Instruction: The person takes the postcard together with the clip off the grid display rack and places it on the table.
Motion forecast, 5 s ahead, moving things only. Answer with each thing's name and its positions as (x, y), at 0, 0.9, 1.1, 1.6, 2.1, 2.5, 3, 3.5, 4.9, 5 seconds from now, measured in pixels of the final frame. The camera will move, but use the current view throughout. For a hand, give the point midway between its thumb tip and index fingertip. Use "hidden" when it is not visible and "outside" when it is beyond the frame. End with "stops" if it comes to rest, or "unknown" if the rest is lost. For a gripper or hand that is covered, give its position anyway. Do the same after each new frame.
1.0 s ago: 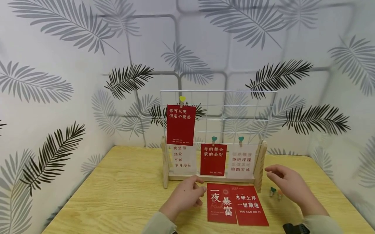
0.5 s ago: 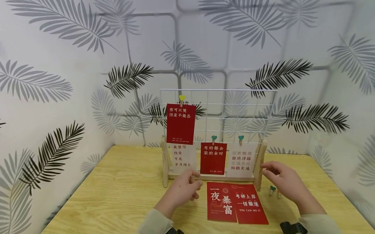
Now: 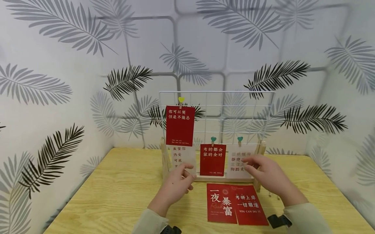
left hand: (196, 166) (185, 156) (183, 152) (175, 139) (170, 131) (171, 128) (172, 128) (173, 129) stops
right hand: (238, 160) (220, 141) (217, 136) (203, 123) (188, 112) (185, 102) stops

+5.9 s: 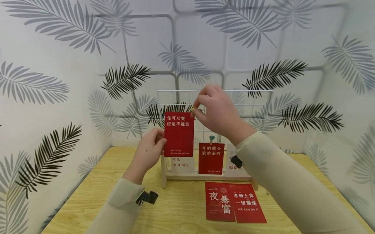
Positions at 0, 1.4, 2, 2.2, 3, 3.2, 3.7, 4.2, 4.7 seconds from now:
red postcard with two lines of white text (你可以哭): (179, 134) (182, 155) (182, 164) (181, 165) (186, 181) (187, 183) (187, 188) (188, 192) (188, 194)
yellow heart clip: (192, 112) (226, 132) (240, 140) (246, 144) (263, 161) (266, 167) (277, 176) (279, 185) (280, 189)
left hand: (169, 136) (173, 154) (172, 162) (172, 163) (177, 176) (178, 178) (178, 182) (180, 185) (180, 188)
right hand: (196, 110) (226, 130) (239, 137) (242, 141) (259, 155) (261, 161) (270, 170) (273, 176) (275, 181)

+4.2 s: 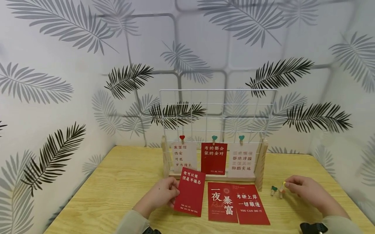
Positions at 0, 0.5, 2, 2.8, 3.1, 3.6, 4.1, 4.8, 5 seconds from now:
red postcard with two lines of white text (你可以哭): (190, 192) (190, 194) (191, 201) (193, 202) stops
yellow heart clip: (284, 186) (284, 191) (285, 194) stops
left hand: (182, 185) (182, 188) (183, 193) (185, 188) (185, 185) (187, 184) (191, 181) (202, 174) (205, 171)
right hand: (277, 177) (279, 182) (279, 186) (279, 181) (278, 177) (276, 172) (272, 166) (258, 149) (253, 144)

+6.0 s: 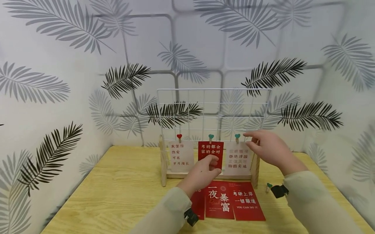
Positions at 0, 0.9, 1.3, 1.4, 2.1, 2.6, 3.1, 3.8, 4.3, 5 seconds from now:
left hand: (219, 161) (224, 159) (227, 159) (227, 158) (229, 155) (228, 155) stops
right hand: (241, 138) (236, 136) (234, 136) (234, 136) (233, 136) (234, 137) stops

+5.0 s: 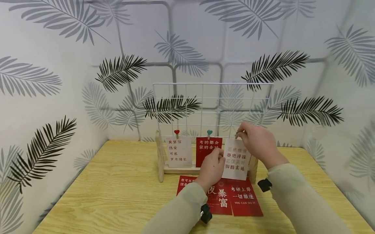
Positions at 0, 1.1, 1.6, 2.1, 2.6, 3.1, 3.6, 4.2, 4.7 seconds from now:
white postcard with red and grey text (拒绝浮躁): (236, 159) (231, 159) (228, 157) (223, 158) (220, 159) (214, 162) (209, 163) (200, 165) (188, 167)
teal heart clip: (237, 135) (244, 136) (250, 138) (253, 142) (254, 147) (255, 151) (258, 157) (258, 167) (258, 175)
left hand: (224, 152) (219, 152) (215, 151) (212, 151) (209, 152) (203, 155) (198, 157) (190, 158) (180, 160)
right hand: (235, 132) (243, 133) (249, 136) (251, 139) (252, 144) (252, 147) (252, 153) (253, 163) (254, 169)

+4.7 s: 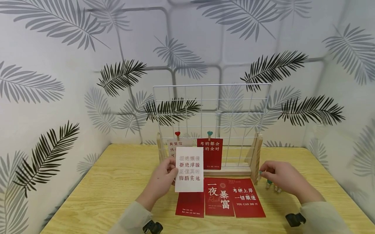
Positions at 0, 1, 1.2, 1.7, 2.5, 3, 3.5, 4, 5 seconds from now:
white postcard with red and grey text (拒绝浮躁): (189, 169) (164, 184) (163, 187) (163, 199) (161, 204) (164, 205) stops
teal heart clip: (260, 176) (266, 186) (267, 184) (267, 183) (263, 182) stops
left hand: (181, 162) (159, 174) (159, 176) (156, 189) (154, 191) (160, 179) (166, 172) (171, 169) (191, 160)
right hand: (255, 169) (261, 178) (262, 176) (262, 175) (259, 173) (258, 170) (255, 168) (248, 164) (229, 150)

